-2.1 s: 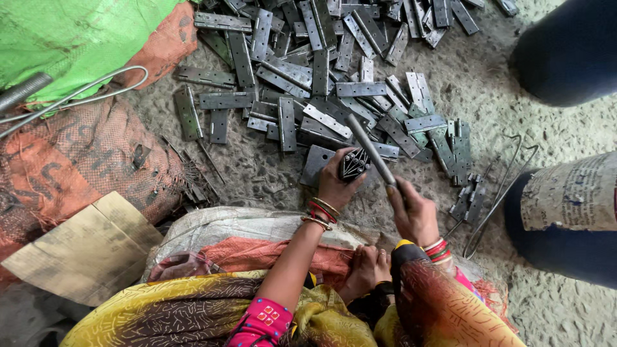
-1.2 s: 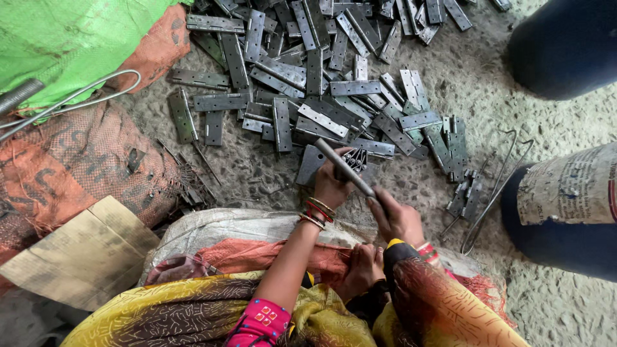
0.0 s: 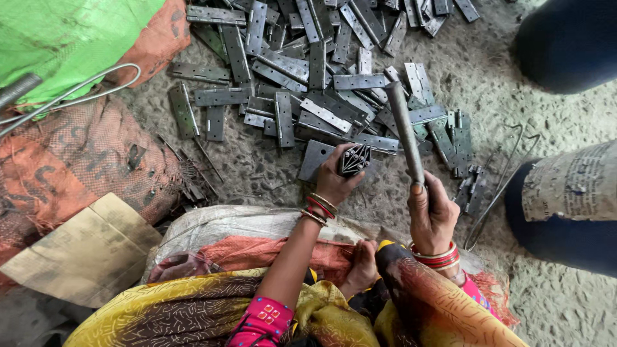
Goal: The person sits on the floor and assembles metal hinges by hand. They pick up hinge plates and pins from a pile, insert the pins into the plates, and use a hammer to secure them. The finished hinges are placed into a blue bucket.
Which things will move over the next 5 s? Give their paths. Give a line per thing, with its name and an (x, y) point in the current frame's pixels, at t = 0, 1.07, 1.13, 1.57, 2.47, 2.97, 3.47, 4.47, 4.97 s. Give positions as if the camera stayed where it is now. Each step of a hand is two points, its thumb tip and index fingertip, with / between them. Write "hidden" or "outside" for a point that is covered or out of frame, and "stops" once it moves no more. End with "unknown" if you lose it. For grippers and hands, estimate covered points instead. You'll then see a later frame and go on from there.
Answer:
metal hammering rod: (406, 135) (397, 182) stops
stack of metal hinges: (354, 160) (354, 179) (360, 181) (444, 176) hidden hidden hidden hidden hidden
shiny folded hinge: (376, 143) (376, 143) (376, 143) (376, 143) (376, 143) (376, 143) (397, 148) (452, 161) outside
left hand: (364, 173)/(353, 148) (358, 175)/(364, 173) (359, 175)/(367, 175) (352, 157)/(370, 168) (328, 146)/(331, 143) (317, 142)/(319, 139) (316, 140)/(318, 138) (326, 136)/(328, 131) (342, 128)/(343, 126)
right hand: (416, 187)/(417, 174) (375, 197)/(374, 181) (372, 200)/(371, 186) (473, 188)/(446, 183) (396, 153)/(401, 149) (381, 152)/(384, 140) (375, 160)/(387, 139) (466, 167)/(457, 168) outside

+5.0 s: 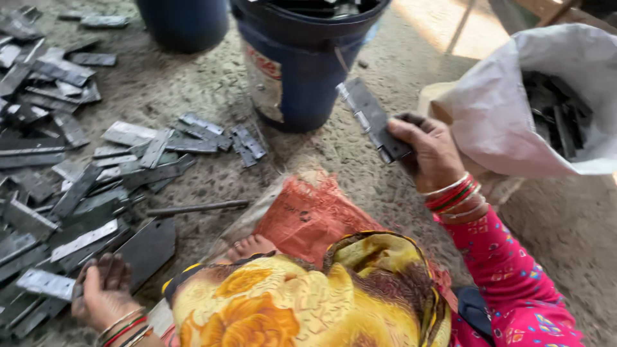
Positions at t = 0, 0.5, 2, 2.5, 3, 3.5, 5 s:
shiny folded hinge: (372, 120) (566, 102) hidden hidden hidden hidden hidden
dark steel hinge: (188, 166) (188, 166) (188, 166) (140, 215) outside outside outside
blue-grey folded hinge: (156, 147) (156, 147) (156, 147) (156, 147) (169, 162) (195, 156) (89, 192)
bright silver hinge: (85, 240) (85, 240) (85, 240) (85, 240) (85, 240) (85, 240) (98, 251)
left hand: (90, 269)/(90, 265) (105, 250)/(113, 241) (86, 339)/(88, 333) (85, 330)/(97, 316) (86, 338)/(88, 324) stops
right hand: (397, 122)/(392, 121) (535, 112)/(551, 118) (207, 167)/(205, 152) (159, 211)/(162, 209) (150, 166)/(171, 149) (187, 154)/(193, 155) (107, 252)/(100, 244)

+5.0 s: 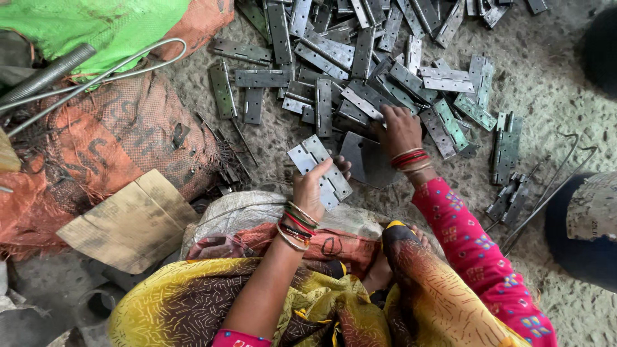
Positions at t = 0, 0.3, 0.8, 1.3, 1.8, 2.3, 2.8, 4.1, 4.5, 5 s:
bright silver hinge: (363, 104) (370, 95) (357, 110) (358, 116) (317, 169) (317, 168) (311, 169) hidden hidden hidden
dark folded hinge: (355, 116) (355, 116) (354, 113) (353, 110) (351, 108) (372, 110) (371, 153) (311, 168) stops
grey folded hinge: (324, 107) (324, 107) (324, 107) (324, 107) (324, 107) (324, 107) (324, 107) (318, 107) (368, 108) (368, 154)
left hand: (330, 158)/(337, 156) (329, 159)/(329, 160) (327, 161)/(327, 157) (325, 151)/(322, 157) (330, 158)/(329, 153) (326, 161)/(324, 159) (318, 156)/(320, 152) stops
right hand: (376, 118)/(382, 110) (390, 107)/(391, 109) (361, 129)/(367, 111) (362, 134)/(366, 129) (366, 128)/(370, 115) (386, 117)/(386, 113) (366, 177)/(364, 160) (318, 125)/(333, 112) (372, 125)/(377, 114) (362, 172)/(368, 154)

